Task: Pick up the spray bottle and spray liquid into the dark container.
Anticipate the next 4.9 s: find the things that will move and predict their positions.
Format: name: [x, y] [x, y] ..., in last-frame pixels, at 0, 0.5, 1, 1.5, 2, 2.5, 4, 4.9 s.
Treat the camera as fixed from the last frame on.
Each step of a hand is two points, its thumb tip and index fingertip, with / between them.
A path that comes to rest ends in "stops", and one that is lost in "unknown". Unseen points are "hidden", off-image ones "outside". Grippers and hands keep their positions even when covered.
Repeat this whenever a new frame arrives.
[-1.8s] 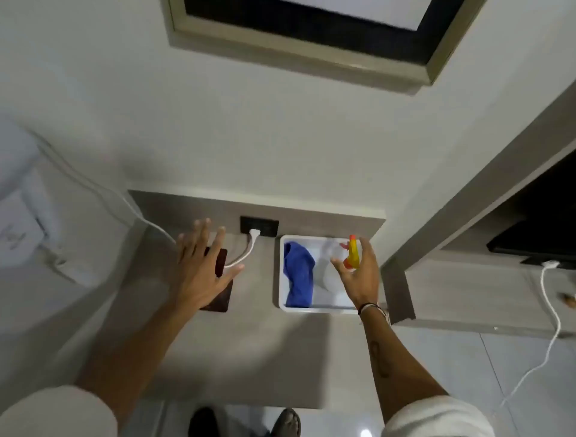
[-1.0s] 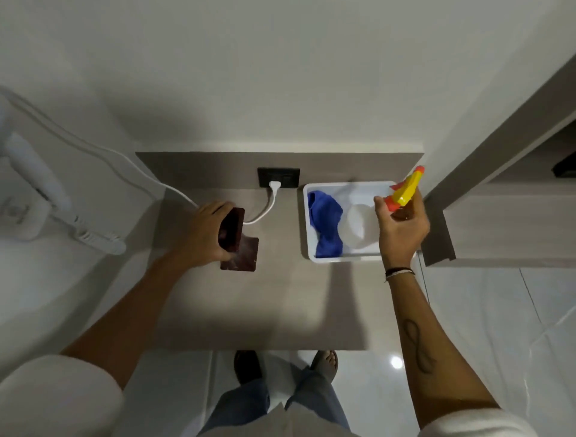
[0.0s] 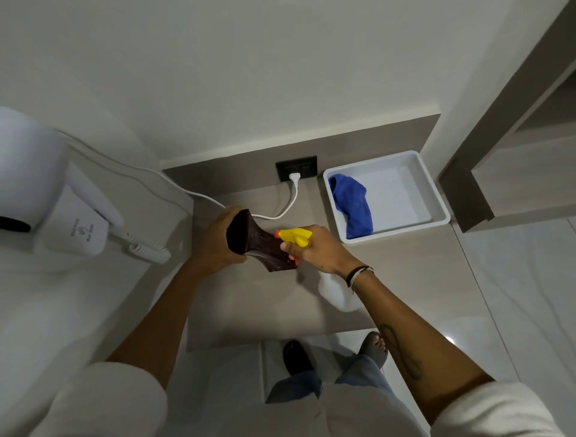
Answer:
white spray bottle with yellow trigger head: [324, 270] [338, 272] [354, 280] [346, 283] [326, 276] [357, 281] [351, 278] [338, 282]
dark reddish-brown vase-like container: [259, 243] [269, 240] [280, 242] [278, 248] [266, 245] [274, 242] stops
left hand: [246, 261]/[242, 214] [263, 257]/[246, 214] [300, 230]/[257, 210] [263, 262]/[264, 212] [245, 267]/[245, 216] [266, 260]/[254, 215] [263, 263]/[253, 218] [259, 261]/[255, 214]
right hand: [281, 243]/[278, 235] [301, 245]/[306, 243] [318, 248]/[315, 236] [312, 254]/[311, 246] [286, 250]/[287, 243] [314, 255]/[327, 254] [306, 257]/[319, 254] [297, 256]/[297, 250]

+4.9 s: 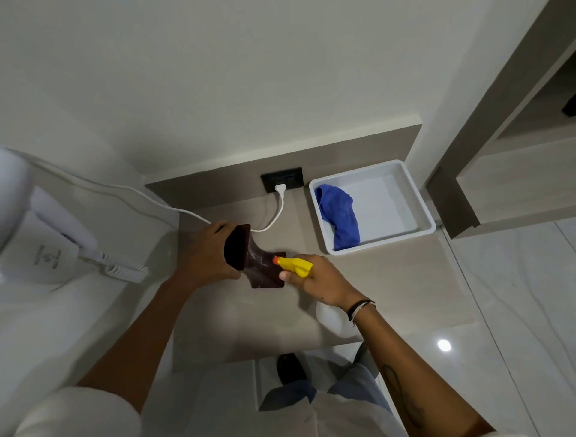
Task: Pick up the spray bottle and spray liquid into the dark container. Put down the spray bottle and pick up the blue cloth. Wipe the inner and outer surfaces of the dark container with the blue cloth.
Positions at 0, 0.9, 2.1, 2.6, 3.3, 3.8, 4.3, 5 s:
white spray bottle with yellow trigger head: [324, 296] [363, 262] [382, 199] stops
blue cloth: [338, 215] [338, 215] [338, 215] [334, 212] [255, 290] [253, 288] [290, 266] [300, 288]
left hand: [242, 278]/[238, 229] [257, 272]/[243, 228] [261, 272]/[243, 223] [261, 266]/[245, 225] [243, 287]/[229, 241] [236, 290]/[227, 249] [244, 289]/[229, 246] [245, 294]/[234, 248]
right hand: [280, 272]/[281, 265] [336, 231]/[336, 230] [328, 218]/[326, 191] [333, 214]/[327, 192] [265, 289]/[262, 257] [270, 299]/[257, 258] [301, 291]/[292, 255] [309, 280]/[300, 268]

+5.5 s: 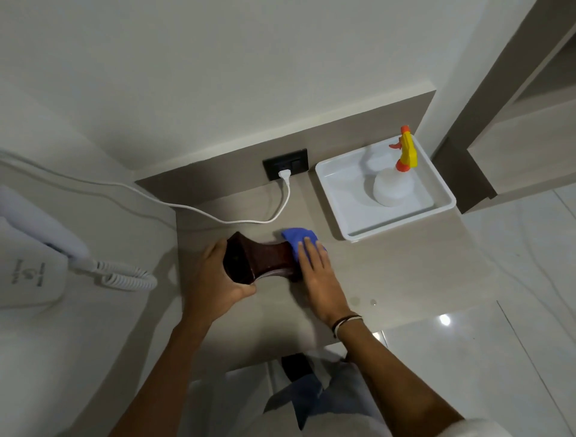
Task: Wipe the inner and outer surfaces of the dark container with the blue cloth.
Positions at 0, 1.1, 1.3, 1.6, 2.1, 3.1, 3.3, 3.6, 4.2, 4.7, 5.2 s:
blue cloth: [301, 252] [313, 279] [311, 273] [299, 265] [298, 254] [315, 277] [313, 278] [294, 265] [280, 266] [250, 266] [319, 255]
left hand: [253, 290]/[236, 254] [248, 259]/[226, 244] [252, 259]/[225, 232] [247, 299]/[235, 256] [250, 299]/[234, 254] [266, 267]/[226, 215] [262, 283]/[226, 225] [255, 281]/[230, 232] [252, 281]/[229, 234] [254, 277]/[232, 236] [259, 274]/[238, 226]
right hand: [319, 278]/[303, 238] [322, 269]/[316, 249] [319, 265]/[310, 247] [307, 272]/[308, 239] [305, 284]/[293, 249] [320, 269]/[306, 254] [318, 270]/[304, 260] [298, 274]/[294, 252] [273, 276]/[268, 247] [260, 282]/[254, 241] [337, 261]/[329, 227]

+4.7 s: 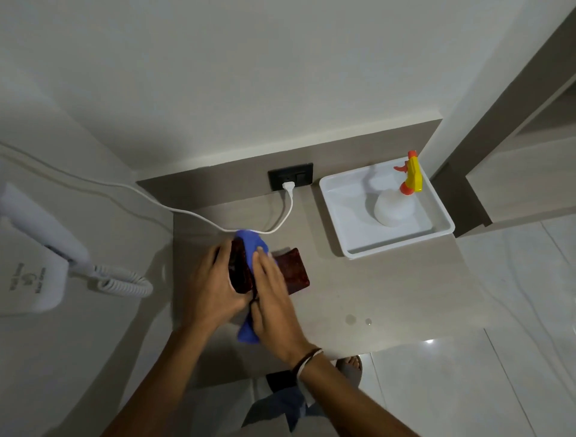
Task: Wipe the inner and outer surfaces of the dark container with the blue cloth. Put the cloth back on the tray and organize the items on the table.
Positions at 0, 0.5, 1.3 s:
dark reddish-brown vase-like container: [270, 268] [260, 268] [267, 250]
blue cloth: [251, 279] [320, 272] [345, 208]
left hand: [254, 290]/[235, 247] [260, 287]/[242, 237] [287, 255]/[252, 224]
right hand: [260, 296]/[257, 254] [337, 279]/[331, 244] [345, 226]/[342, 200]

